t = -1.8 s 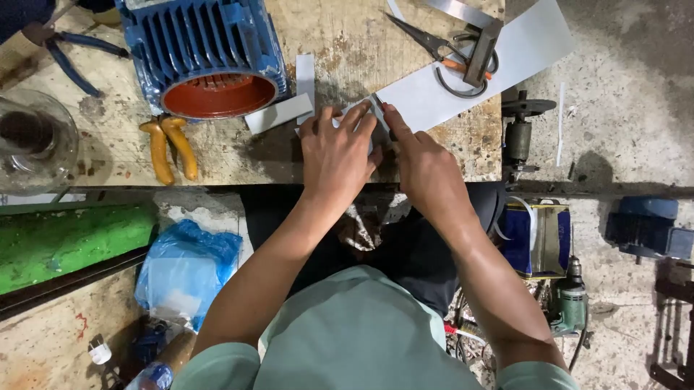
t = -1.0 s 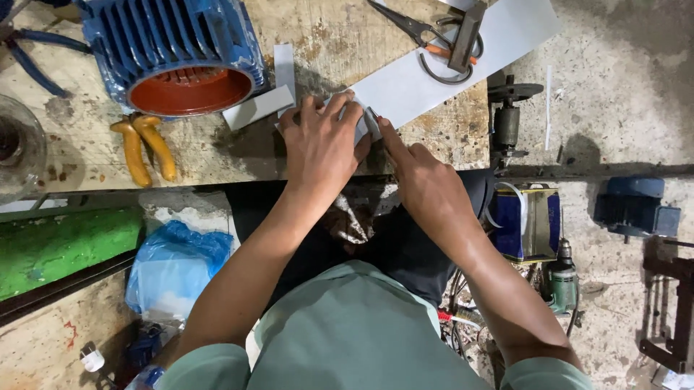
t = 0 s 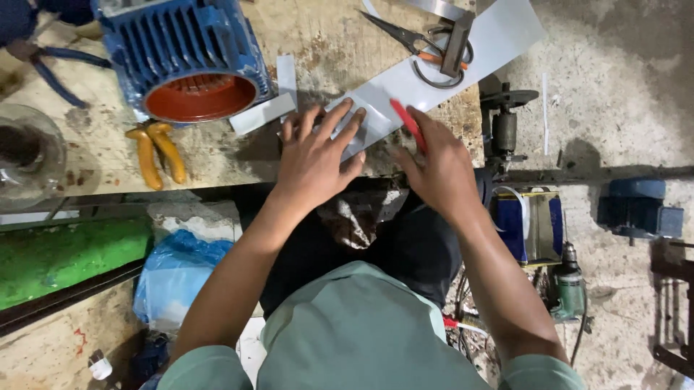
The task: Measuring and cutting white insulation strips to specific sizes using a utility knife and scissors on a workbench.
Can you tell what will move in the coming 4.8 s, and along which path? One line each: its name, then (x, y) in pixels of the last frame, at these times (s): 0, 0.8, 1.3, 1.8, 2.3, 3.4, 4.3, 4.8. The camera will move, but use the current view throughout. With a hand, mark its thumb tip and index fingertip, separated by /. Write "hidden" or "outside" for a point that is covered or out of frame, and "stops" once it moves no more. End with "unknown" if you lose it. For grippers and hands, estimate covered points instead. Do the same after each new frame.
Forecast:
red utility knife: (410, 125) (397, 63) (396, 68) (394, 76) (394, 79) (374, 105) stops
long white insulation sheet: (418, 87) (427, 73) (397, 93) (392, 100) (392, 104) (393, 87) stops
small white insulation strip: (362, 122) (361, 84) (376, 92) (378, 104) (378, 104) (358, 114) stops
left hand: (359, 151)/(358, 118) (411, 174)/(389, 110) (423, 161)/(379, 94) (378, 202)/(320, 147) (394, 186)/(373, 125) (331, 142)/(351, 117) (331, 144)/(351, 114) (353, 132)/(347, 116)
right hand: (391, 148)/(406, 105) (383, 83)/(400, 51) (393, 87)/(399, 57) (394, 94)/(392, 65) (384, 113)/(394, 73) (367, 136)/(374, 99) stops

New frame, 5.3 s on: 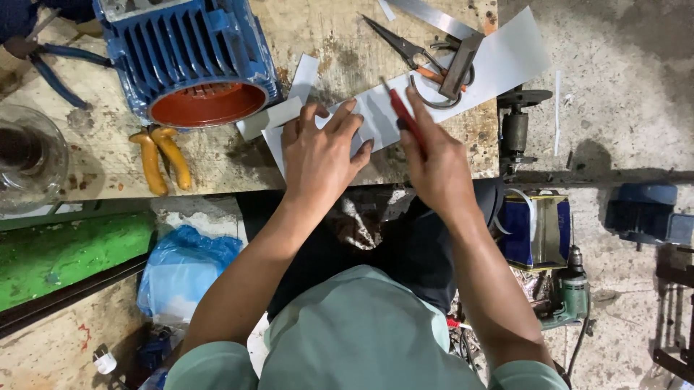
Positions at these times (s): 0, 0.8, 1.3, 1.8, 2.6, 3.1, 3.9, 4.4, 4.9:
red utility knife: (403, 116) (371, 115) (377, 123) (390, 153) (412, 125) (428, 104) (399, 86) (404, 103) (401, 108)
long white insulation sheet: (410, 102) (410, 105) (406, 105) (406, 105) (388, 122) (395, 116) (382, 113) (390, 118) (386, 118)
left hand: (364, 144)/(356, 124) (360, 151)/(356, 126) (358, 147)/(356, 123) (367, 135)/(354, 122) (357, 146)/(360, 126) (345, 158)/(359, 124) (386, 190)/(380, 144) (370, 175)/(376, 126) (363, 164)/(368, 126)
right hand: (406, 136)/(410, 90) (381, 150)/(374, 110) (390, 161)/(377, 122) (404, 193)/(394, 153) (414, 144)/(420, 112) (424, 121)/(436, 103) (383, 110)/(411, 79) (381, 135)/(413, 94) (378, 142)/(409, 96)

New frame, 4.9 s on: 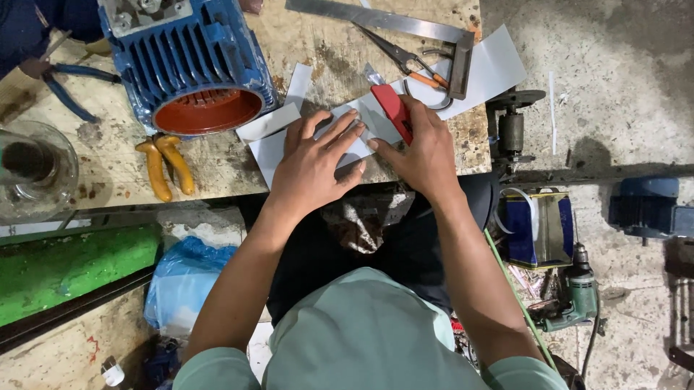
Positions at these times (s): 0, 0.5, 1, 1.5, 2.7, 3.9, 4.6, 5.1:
red utility knife: (391, 109) (392, 110) (393, 111) (392, 111) (374, 117) (419, 166) (451, 75) (460, 66)
long white insulation sheet: (377, 119) (378, 119) (379, 118) (378, 117) (392, 111) (395, 115) (375, 128) (376, 125)
left hand: (357, 164)/(360, 128) (358, 163)/(360, 127) (355, 156)/(359, 127) (358, 146)/(359, 128) (363, 147)/(355, 123) (369, 145)/(363, 124) (352, 162)/(344, 129) (349, 159)/(348, 132)
right hand: (371, 143)/(399, 98) (371, 143)/(402, 99) (370, 143)/(403, 98) (371, 143)/(401, 100) (385, 150)/(377, 113) (412, 184)/(422, 143) (446, 95)/(460, 66) (451, 70)/(471, 61)

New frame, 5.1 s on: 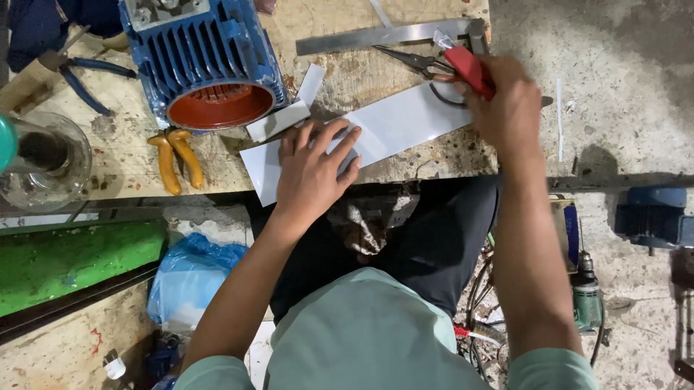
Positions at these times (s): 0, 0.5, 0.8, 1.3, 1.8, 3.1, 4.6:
red utility knife: (468, 69) (397, 97) (397, 123) (401, 124) (398, 128) (394, 130) (382, 121)
left hand: (356, 158)/(356, 132) (369, 175)/(372, 151) (365, 173)/(378, 148) (350, 164)/(372, 134) (345, 161)/(366, 133) (345, 158)/(367, 131) (374, 154)/(365, 124)
right hand: (459, 74)/(479, 65) (385, 119)/(410, 98) (381, 137)/(403, 114) (382, 152)/(407, 117) (382, 154)/(405, 117) (381, 153)/(402, 117) (397, 164)/(381, 122)

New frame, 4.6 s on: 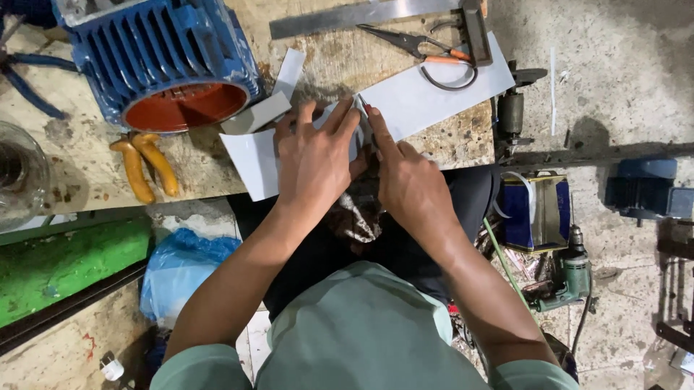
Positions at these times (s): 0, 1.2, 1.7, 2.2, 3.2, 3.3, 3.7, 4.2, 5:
red utility knife: (370, 113) (415, 161) (401, 79) (415, 86) (409, 98) (410, 99) (411, 100) (400, 112) (389, 109)
long white insulation sheet: (382, 108) (378, 117) (370, 118) (370, 114) (377, 118) (377, 118) (382, 113) (378, 116) (370, 119)
small white insulation strip: (359, 128) (366, 128) (361, 120) (380, 103) (378, 121) (378, 120) (381, 119) (380, 116) (374, 120)
left hand: (363, 149)/(352, 116) (365, 139)/(360, 113) (345, 146)/(348, 114) (371, 153)/(386, 121) (352, 143)/(375, 116) (351, 143)/(375, 116) (380, 135)/(374, 118) (384, 140)/(370, 118) (382, 143)/(369, 122)
right hand: (388, 159)/(369, 114) (415, 190)/(405, 144) (373, 127)/(411, 67) (396, 108)/(424, 70) (388, 141)/(414, 76) (390, 141)/(415, 76) (404, 124)/(422, 73) (416, 146)/(405, 104) (410, 156)/(389, 112)

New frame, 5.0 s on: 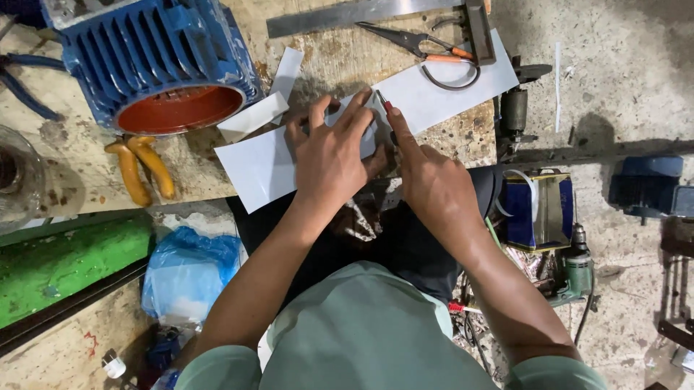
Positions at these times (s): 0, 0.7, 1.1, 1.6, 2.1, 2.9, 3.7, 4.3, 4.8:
red utility knife: (388, 110) (410, 159) (428, 173) (382, 101) (405, 95) (409, 94) (404, 101) stops
long white insulation sheet: (370, 120) (377, 119) (377, 118) (357, 138) (357, 134) stops
small white insulation strip: (373, 121) (380, 125) (380, 122) (362, 132) (384, 112) (384, 119) (376, 122) (375, 119) (378, 115)
left hand: (382, 145)/(368, 123) (380, 143)/(370, 123) (380, 141)/(369, 125) (336, 154)/(353, 121) (349, 154)/(385, 133) (347, 148)/(388, 107) (350, 145)/(374, 112) (348, 144)/(370, 114) (376, 131)/(370, 115)
right hand: (409, 158)/(389, 114) (429, 204)/(412, 162) (428, 202)/(436, 153) (362, 143)/(398, 81) (391, 116)/(421, 78) (391, 139)/(413, 80) (384, 144)/(407, 82) (392, 141)/(412, 83) (394, 140)/(409, 84)

